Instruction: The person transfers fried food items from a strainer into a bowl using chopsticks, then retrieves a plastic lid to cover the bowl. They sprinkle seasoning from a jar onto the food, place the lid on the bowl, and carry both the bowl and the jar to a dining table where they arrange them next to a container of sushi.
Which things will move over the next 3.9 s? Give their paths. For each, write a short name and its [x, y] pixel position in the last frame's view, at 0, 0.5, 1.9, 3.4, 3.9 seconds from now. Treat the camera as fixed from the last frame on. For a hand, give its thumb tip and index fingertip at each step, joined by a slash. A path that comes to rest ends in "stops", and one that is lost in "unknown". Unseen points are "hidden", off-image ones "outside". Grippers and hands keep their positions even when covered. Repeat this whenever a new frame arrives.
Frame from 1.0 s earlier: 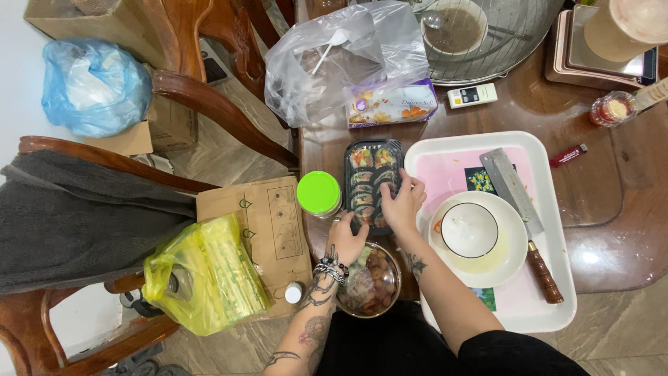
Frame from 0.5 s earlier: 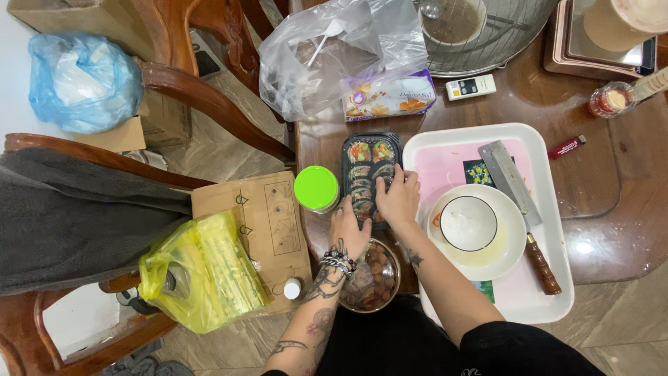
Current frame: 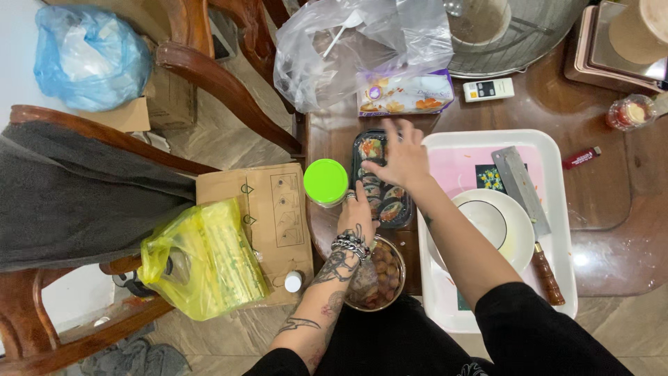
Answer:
black sushi container with clear lid: [382, 180] [390, 179] [371, 171] [373, 165] [372, 164]
left hand: [377, 225]/[355, 180] [372, 224]/[361, 191] [356, 211]/[351, 168] [380, 216]/[354, 157] [402, 208]/[347, 143]
right hand: [365, 169]/[384, 123] [363, 168]/[366, 139] [394, 205]/[405, 186] [389, 205]/[393, 207] [386, 202]/[389, 194]

